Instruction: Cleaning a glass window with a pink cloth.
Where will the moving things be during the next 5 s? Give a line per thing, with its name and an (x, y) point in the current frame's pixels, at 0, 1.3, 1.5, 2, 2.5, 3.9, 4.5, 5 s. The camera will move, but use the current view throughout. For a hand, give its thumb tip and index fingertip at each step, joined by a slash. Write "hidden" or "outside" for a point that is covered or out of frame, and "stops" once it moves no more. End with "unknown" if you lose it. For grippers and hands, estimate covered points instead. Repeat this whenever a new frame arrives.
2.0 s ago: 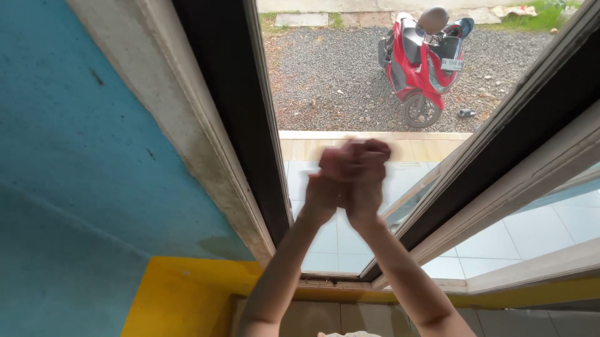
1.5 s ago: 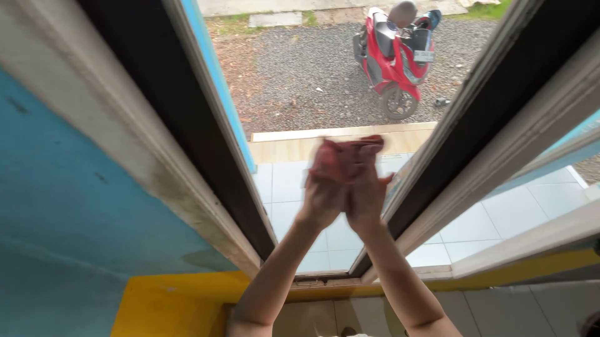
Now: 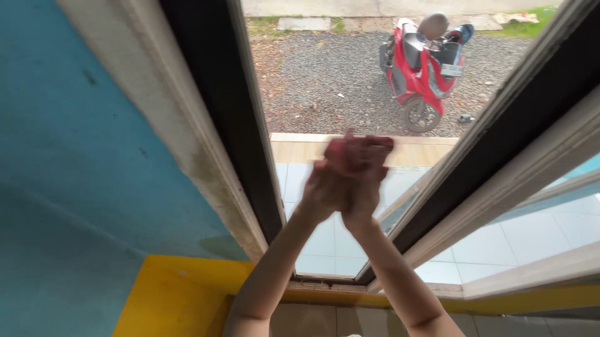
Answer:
pink cloth: (358, 154) (308, 148) (386, 159) (328, 157) (391, 158) (351, 154) (394, 150) (305, 150)
left hand: (349, 184)/(356, 172) (323, 172)/(322, 158) (377, 188)/(384, 178) (328, 185)/(333, 169) (385, 184)/(391, 174) (341, 183)/(347, 171) (382, 184)/(387, 175) (318, 172)/(321, 150)
right hand: (352, 179)/(363, 162) (326, 174)/(326, 155) (376, 174)/(390, 156) (325, 178)/(327, 164) (377, 181)/(382, 164) (345, 178)/(351, 165) (382, 178)/(391, 162) (323, 170)/(331, 148)

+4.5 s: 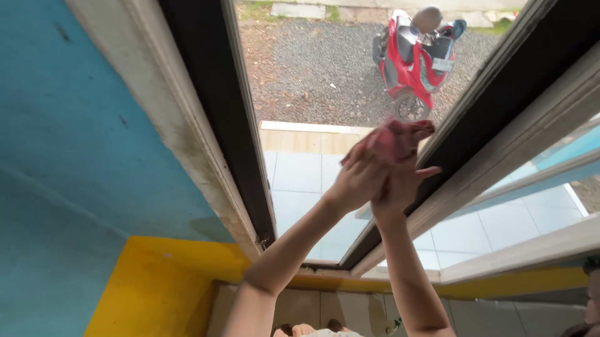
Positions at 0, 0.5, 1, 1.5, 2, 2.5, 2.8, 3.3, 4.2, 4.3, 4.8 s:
pink cloth: (395, 141) (306, 137) (418, 153) (308, 137) (396, 153) (329, 144) (326, 143) (407, 153) (417, 149) (403, 149) (303, 141)
left hand: (382, 175)/(386, 166) (318, 161)/(321, 139) (401, 171)/(410, 151) (316, 165)/(319, 148) (387, 179)/(397, 171) (327, 163)/(329, 149) (336, 162)/(336, 145) (382, 179)/(391, 169) (396, 176)/(404, 165) (385, 176)/(394, 164) (318, 161)/(314, 144)
right hand: (381, 168)/(391, 153) (323, 158)/(332, 136) (389, 174)/(398, 162) (315, 160)/(311, 147) (384, 172)/(393, 157) (329, 164)/(331, 152) (333, 167)/(337, 148) (378, 176)/(386, 165) (391, 174)/(396, 164) (382, 173)/(388, 164) (316, 165)/(315, 150)

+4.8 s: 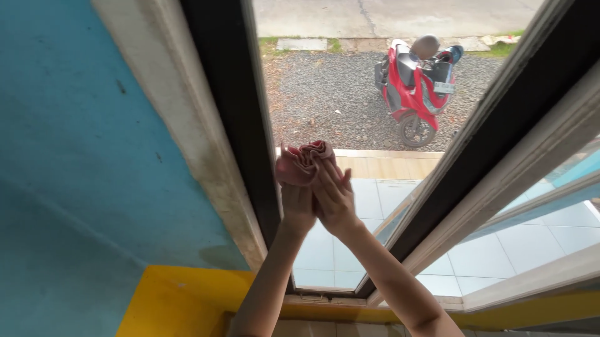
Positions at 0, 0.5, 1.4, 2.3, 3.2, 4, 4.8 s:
pink cloth: (304, 163) (414, 163) (414, 169) (378, 166) (327, 170) (302, 167) (385, 171)
left hand: (319, 182)/(314, 165) (392, 195)/(401, 178) (395, 198)/(403, 185) (376, 187)/(382, 174) (339, 190)/(342, 174) (314, 189)/(313, 175) (368, 200)/(375, 187)
right hand: (317, 186)/(316, 172) (391, 191)/(396, 176) (394, 193)/(397, 184) (372, 190)/(373, 182) (341, 192)/(341, 171) (311, 188)/(305, 179) (369, 189)/(372, 176)

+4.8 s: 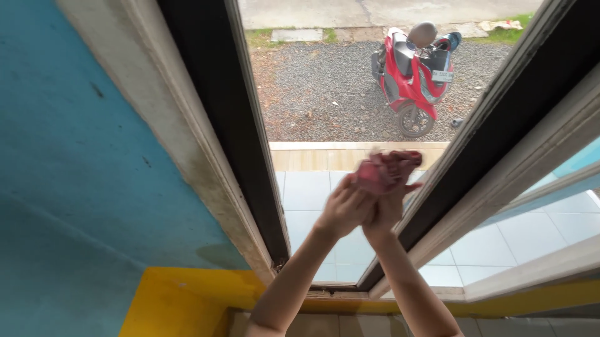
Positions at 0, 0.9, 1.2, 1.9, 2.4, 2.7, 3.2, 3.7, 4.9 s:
pink cloth: (386, 172) (415, 175) (379, 176) (301, 185) (322, 209) (402, 135) (348, 186) (352, 203) (369, 222)
left hand: (369, 201)/(376, 188) (397, 203)/(406, 189) (364, 205)/(372, 192) (310, 190)/(302, 184) (305, 182)/(305, 185) (301, 173)/(311, 161) (336, 205)/(314, 171) (350, 216)/(352, 184) (351, 208)/(353, 184)
right hand: (370, 191)/(373, 177) (399, 202)/(405, 184) (367, 196)/(373, 181) (308, 200)/(309, 196) (313, 208)/(309, 211) (376, 162)/(389, 149) (334, 203)/(346, 184) (373, 202)/(380, 186) (398, 215)/(411, 211)

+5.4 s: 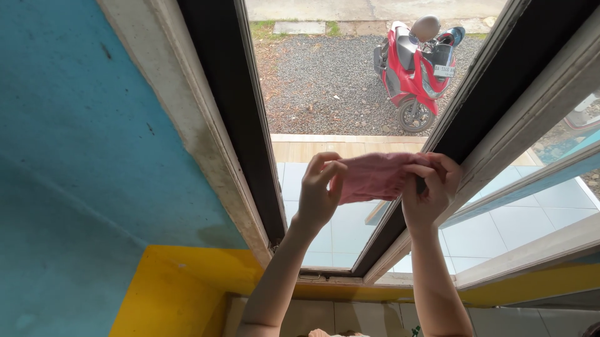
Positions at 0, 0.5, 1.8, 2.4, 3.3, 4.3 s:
pink cloth: (377, 177) (379, 171) (362, 175) (351, 137) (326, 117) (332, 143)
left hand: (345, 170)/(345, 171) (361, 178)/(357, 160) (349, 180)/(349, 160) (342, 152)/(333, 125) (310, 130)/(300, 99) (325, 156)/(311, 129)
right hand: (411, 170)/(408, 169) (376, 186)/(397, 162) (353, 188)/(367, 167) (344, 153)/(355, 124) (318, 140)/(323, 105) (329, 163)/(333, 133)

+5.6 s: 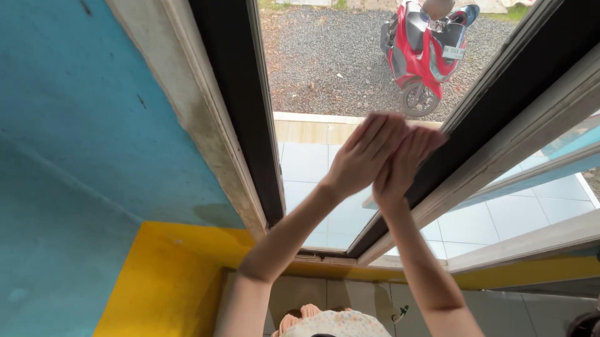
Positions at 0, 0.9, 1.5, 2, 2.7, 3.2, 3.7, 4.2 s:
pink cloth: (401, 139) (403, 161) (349, 185) (440, 102) (356, 148) (403, 103) (395, 151) (387, 181)
left hand: (388, 152)/(398, 126) (302, 160)/(296, 136) (295, 158)/(290, 140) (291, 159)/(286, 141) (341, 189)/(338, 181) (404, 131)/(412, 99) (393, 165)/(399, 140) (383, 192)/(388, 171)
right hand: (385, 161)/(411, 134) (393, 172)/(408, 150) (332, 191)/(326, 183) (417, 127)/(430, 92) (355, 173)/(360, 135) (406, 133)/(422, 102) (393, 166)/(411, 144) (383, 194)/(397, 175)

